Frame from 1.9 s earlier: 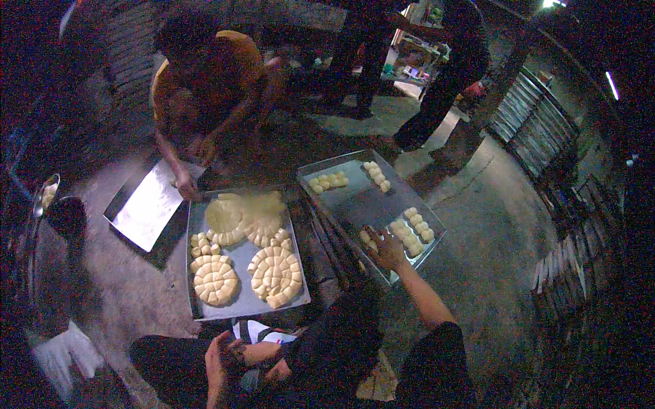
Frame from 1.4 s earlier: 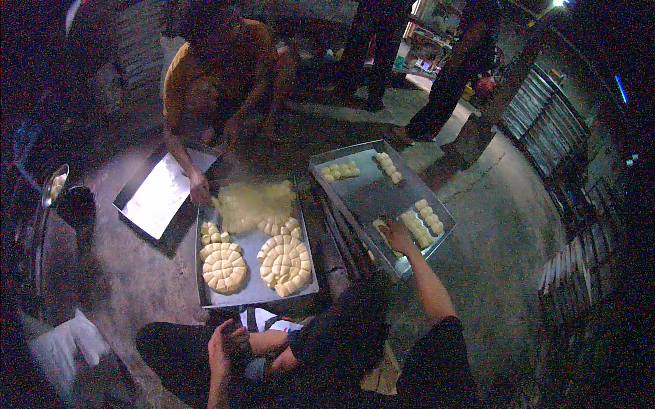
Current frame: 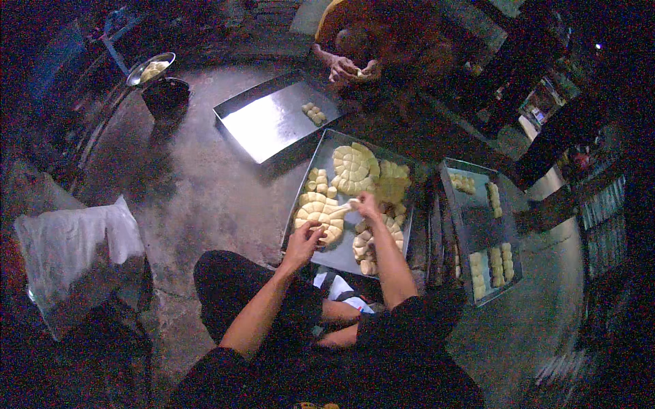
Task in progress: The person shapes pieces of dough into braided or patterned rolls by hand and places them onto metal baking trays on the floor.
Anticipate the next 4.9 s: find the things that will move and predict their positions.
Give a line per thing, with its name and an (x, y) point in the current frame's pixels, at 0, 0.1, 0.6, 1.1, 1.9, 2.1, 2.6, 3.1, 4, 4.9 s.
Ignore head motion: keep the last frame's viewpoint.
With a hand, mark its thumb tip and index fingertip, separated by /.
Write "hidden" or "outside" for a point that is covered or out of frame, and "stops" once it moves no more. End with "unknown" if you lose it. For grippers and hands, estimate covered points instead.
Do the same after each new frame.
metal baking tray: (276, 116) (276, 116) (276, 116) (276, 116) (276, 116) (276, 116) (276, 116) (276, 116) (276, 116) (263, 119)
small dough piece: (349, 206) (371, 199) (348, 270) (340, 317) (361, 364) (381, 348) (397, 296) (399, 251) (349, 190) (352, 173)
left hand: (321, 228)/(321, 224) (321, 230)/(321, 227) (340, 257)/(341, 262) (336, 313)/(333, 304) (367, 363)/(371, 337) (382, 338)/(381, 322) (398, 244)/(401, 216) (422, 224)/(421, 212) (296, 205)/(296, 195) (234, 170)/(238, 160)
right hand: (349, 203)/(356, 200) (365, 198)/(372, 193) (346, 281)/(348, 272) (348, 312)/(347, 300) (359, 360)/(363, 342) (387, 314)/(400, 289) (386, 337)/(376, 312) (403, 250)/(403, 217) (346, 202)/(343, 193) (351, 183)/(349, 170)

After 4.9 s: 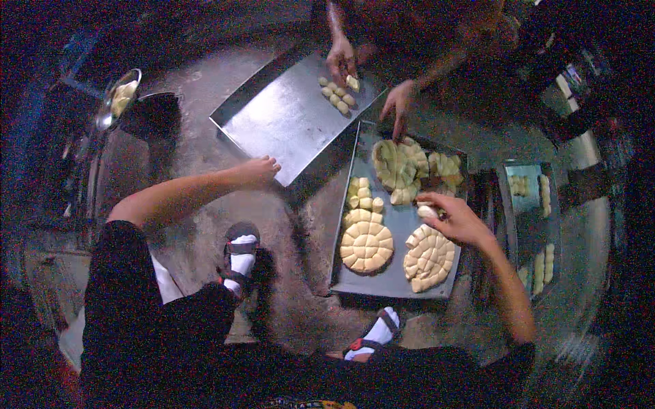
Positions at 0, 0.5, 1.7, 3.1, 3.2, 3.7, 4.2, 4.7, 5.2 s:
metal baking tray: (295, 116) (301, 118) (292, 129) stops
small dough piece: (427, 212) (389, 212) hidden (296, 150) stops
small dough piece: hidden hidden (397, 189) (260, 171) (260, 171) (281, 172) (292, 179) (266, 165) (298, 139)
left hand: (271, 187)/(274, 172) (284, 193)/(295, 191) (296, 166)/(306, 150) (271, 190)/(275, 177) (274, 191)/(277, 176) (280, 171)/(293, 178) (301, 195)/(303, 183) (274, 161)/(280, 153) (300, 157)/(314, 131)
right hand: (425, 221)/(421, 199) (383, 215)/(385, 194) (397, 203)/(411, 201) (281, 185)/(286, 185) (281, 187)/(285, 182) (292, 185)/(294, 177) (300, 187)/(302, 187) (280, 184)/(279, 173) (314, 149)/(315, 138)

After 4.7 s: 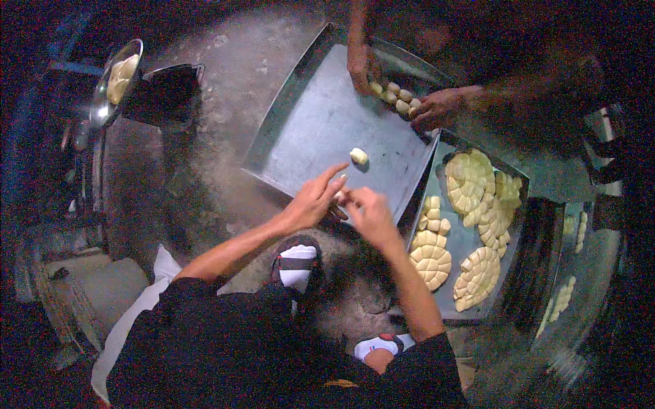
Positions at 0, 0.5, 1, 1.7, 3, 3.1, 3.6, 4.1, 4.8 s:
small dough piece: (340, 195) (372, 152) (348, 162) (314, 176) stops
small dough piece: hidden hidden (480, 232) (405, 202) (366, 212) (359, 214) (342, 213) (355, 170) (328, 191)
left hand: (343, 181)/(346, 166) (361, 162)/(383, 135) (345, 164)/(357, 148) (388, 194)/(398, 211) (358, 205)/(365, 214) (355, 202)/(365, 210) (348, 210)/(353, 208) (333, 173)/(349, 134) (365, 222)/(374, 203)
right hand: (345, 205)/(343, 188) (378, 153)/(380, 139) (476, 234)/(480, 230) (414, 220)/(412, 202) (369, 219)/(374, 202) (363, 227)/(367, 215) (349, 223)/(349, 201) (354, 178)/(355, 163) (440, 223)/(445, 224)

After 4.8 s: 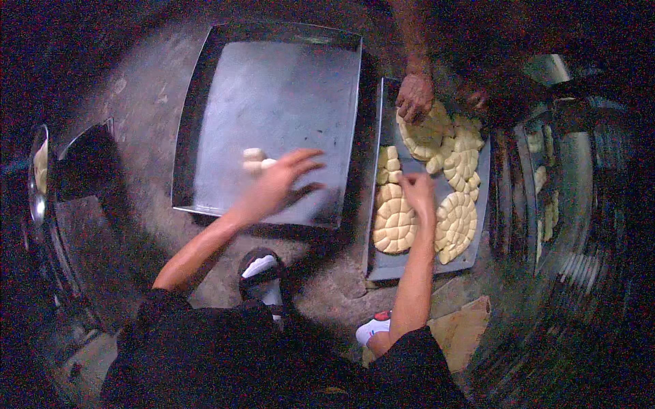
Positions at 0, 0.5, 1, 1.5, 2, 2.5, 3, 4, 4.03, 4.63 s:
small dough piece: (401, 178) (431, 185) (340, 183) (279, 197) (284, 214) (267, 187) (274, 155) stops
small dough piece: hidden hidden hidden hidden hidden hidden hidden (416, 184) (410, 182) (308, 182)
left hand: (318, 189)/(322, 167) (392, 189)/(396, 172) (338, 169)/(338, 169) (274, 183)/(285, 187) (296, 221)/(298, 199) (263, 172)/(266, 161) (273, 173)/(277, 147) (399, 177)/(395, 172) (395, 173)/(392, 174) (306, 191)/(302, 182)
right hand: (400, 176)/(405, 176) (426, 194)/(439, 184) (346, 193)/(354, 188) (293, 206)/(287, 181) (292, 214)/(295, 210) (277, 192)/(273, 182) (284, 152)/(283, 144) (415, 192)/(422, 182) (409, 191)/(416, 181) (320, 188)/(320, 174)

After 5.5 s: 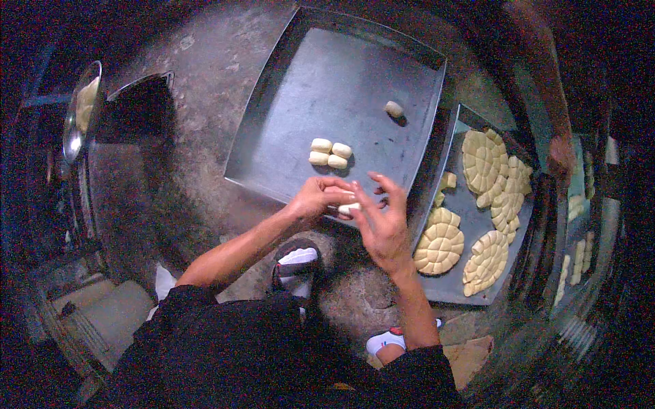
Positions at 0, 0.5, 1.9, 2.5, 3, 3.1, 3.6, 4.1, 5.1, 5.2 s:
metal baking tray: (339, 118) (339, 118) (339, 118) (339, 118) (339, 118) (339, 118) (339, 118) (339, 118) (344, 164) (339, 163)
small dough piece: (349, 208) (356, 165) stops
small dough piece: hidden hidden (419, 207) (344, 203) (357, 209) (354, 218) (335, 181) (353, 152) (339, 151) (339, 151)
left hand: (351, 195)/(354, 191) (341, 171)/(350, 143) (395, 184)/(399, 190) (348, 195)/(350, 183) (360, 204)/(366, 192) (364, 221)/(369, 195) (342, 164)/(345, 149) (261, 107)/(244, 98) (222, 176)/(216, 182) (218, 177)/(212, 184)
right hand: (352, 211)/(353, 191) (358, 173)/(356, 153) (404, 214)/(415, 202) (363, 204)/(365, 187) (361, 215)/(365, 209) (361, 212)/(366, 209) (347, 190)/(345, 172) (368, 153)/(373, 142) (437, 214)/(444, 220) (433, 211)/(442, 218)

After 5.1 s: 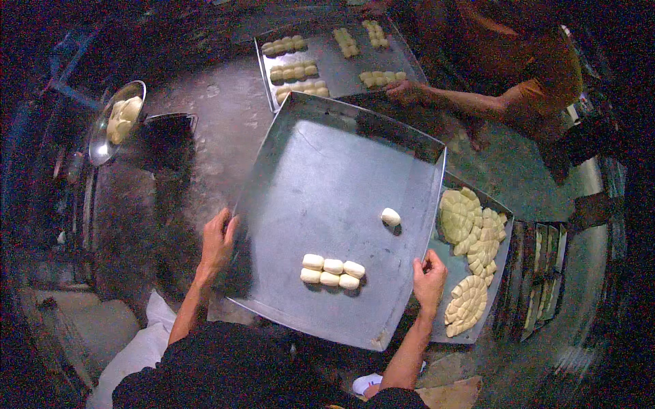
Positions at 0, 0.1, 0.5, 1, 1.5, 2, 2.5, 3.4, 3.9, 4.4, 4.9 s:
metal baking tray: (338, 218) (333, 217) (323, 209) (312, 182) stops
small oval dough roll: (390, 217) (390, 217) (390, 217) (390, 217) (390, 217) (353, 211) (346, 217) stops
small dough piece: hidden hidden hidden hidden hidden hidden hidden (379, 258) (361, 250) (360, 262) (349, 258)
left hand: (233, 216)/(227, 221) (230, 216)/(223, 222) (218, 208)/(211, 214) (222, 179)/(217, 184) (272, 182)/(265, 161) (324, 221)/(338, 202) (328, 226)/(334, 189) (379, 243)/(382, 250) (357, 257)/(357, 247) (356, 248)/(366, 250) (347, 253)/(349, 244)
right hand: (416, 259)/(423, 264) (413, 257)/(420, 262) (401, 244)/(409, 254) (389, 198)/(395, 201) (368, 187)/(372, 170) (354, 218)/(354, 201) (412, 219)/(416, 212) (379, 270)/(384, 259) (373, 262)/(374, 250) (365, 269)/(368, 261) (351, 266)/(353, 255)

